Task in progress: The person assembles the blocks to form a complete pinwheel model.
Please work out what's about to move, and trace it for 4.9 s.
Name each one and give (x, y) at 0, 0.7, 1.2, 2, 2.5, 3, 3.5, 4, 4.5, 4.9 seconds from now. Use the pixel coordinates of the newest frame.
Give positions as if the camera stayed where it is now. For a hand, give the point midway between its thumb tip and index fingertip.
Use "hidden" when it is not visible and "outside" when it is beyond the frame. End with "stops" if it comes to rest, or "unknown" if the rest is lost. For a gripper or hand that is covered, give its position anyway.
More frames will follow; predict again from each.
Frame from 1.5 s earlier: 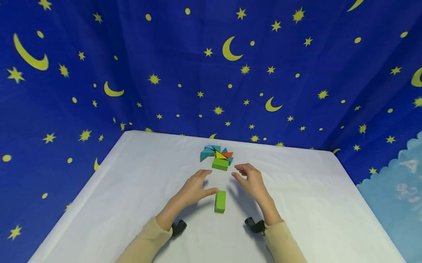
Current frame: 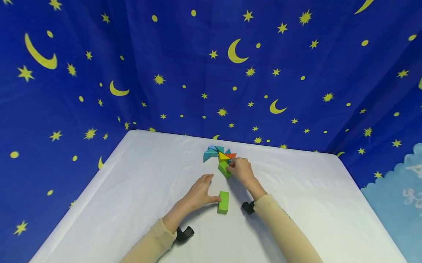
green rectangular block: (225, 169) (226, 172) (226, 172) (225, 181) (225, 183) (225, 184) (225, 187) stops
right hand: (226, 168) (225, 164) (224, 165) (224, 174) (224, 177) (223, 179) (224, 182) (224, 182) (227, 185) (230, 183)

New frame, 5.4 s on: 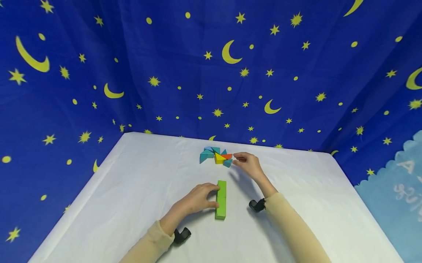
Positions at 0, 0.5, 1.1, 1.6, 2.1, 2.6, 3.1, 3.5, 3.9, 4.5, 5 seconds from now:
small teal triangular block: (228, 163) (227, 163) (227, 163) (225, 168) (224, 170) (223, 169) (225, 170) (224, 171) (224, 173) (222, 176) (222, 178)
right hand: (232, 159) (229, 161) (228, 161) (225, 164) (225, 167) (225, 168) (224, 166) (220, 167) (219, 167) (217, 173) (218, 171)

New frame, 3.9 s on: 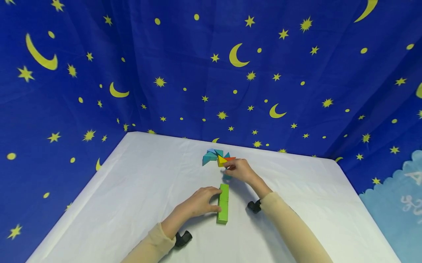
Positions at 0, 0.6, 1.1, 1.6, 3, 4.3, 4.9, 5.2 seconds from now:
right hand: (222, 170) (219, 176) (220, 174) (220, 176) (223, 160) (219, 160) (220, 160) (224, 161)

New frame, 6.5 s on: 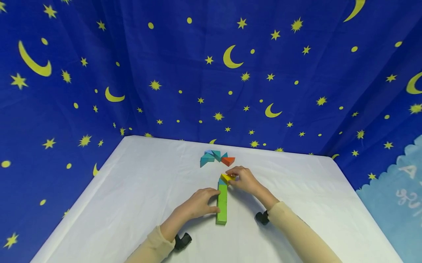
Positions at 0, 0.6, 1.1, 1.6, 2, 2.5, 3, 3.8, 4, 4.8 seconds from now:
right hand: (225, 178) (225, 179) (226, 174) (224, 177) (223, 177) (224, 170) (227, 151) (224, 153) stops

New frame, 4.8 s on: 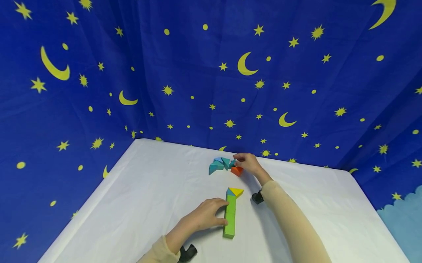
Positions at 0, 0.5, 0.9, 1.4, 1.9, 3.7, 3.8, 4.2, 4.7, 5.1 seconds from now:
small teal triangular block: (233, 163) (232, 163) (234, 160) (235, 162) (234, 171) (233, 184) stops
right hand: (232, 161) (232, 161) (235, 156) (235, 158) (234, 167) (232, 179) (232, 179) (231, 181) stops

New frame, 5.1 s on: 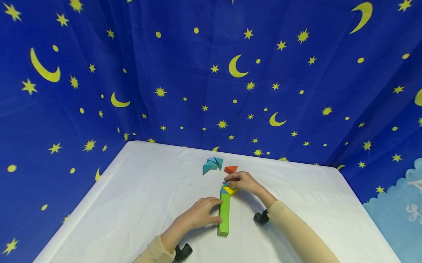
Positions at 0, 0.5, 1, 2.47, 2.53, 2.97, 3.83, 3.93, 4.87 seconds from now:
red-orange triangular block: (231, 169) (230, 170) (230, 170) (228, 172) (228, 172) (227, 173) (225, 177) stops
right hand: (224, 182) (234, 166) (235, 166) (230, 168) (229, 168) (228, 168) (225, 173) stops

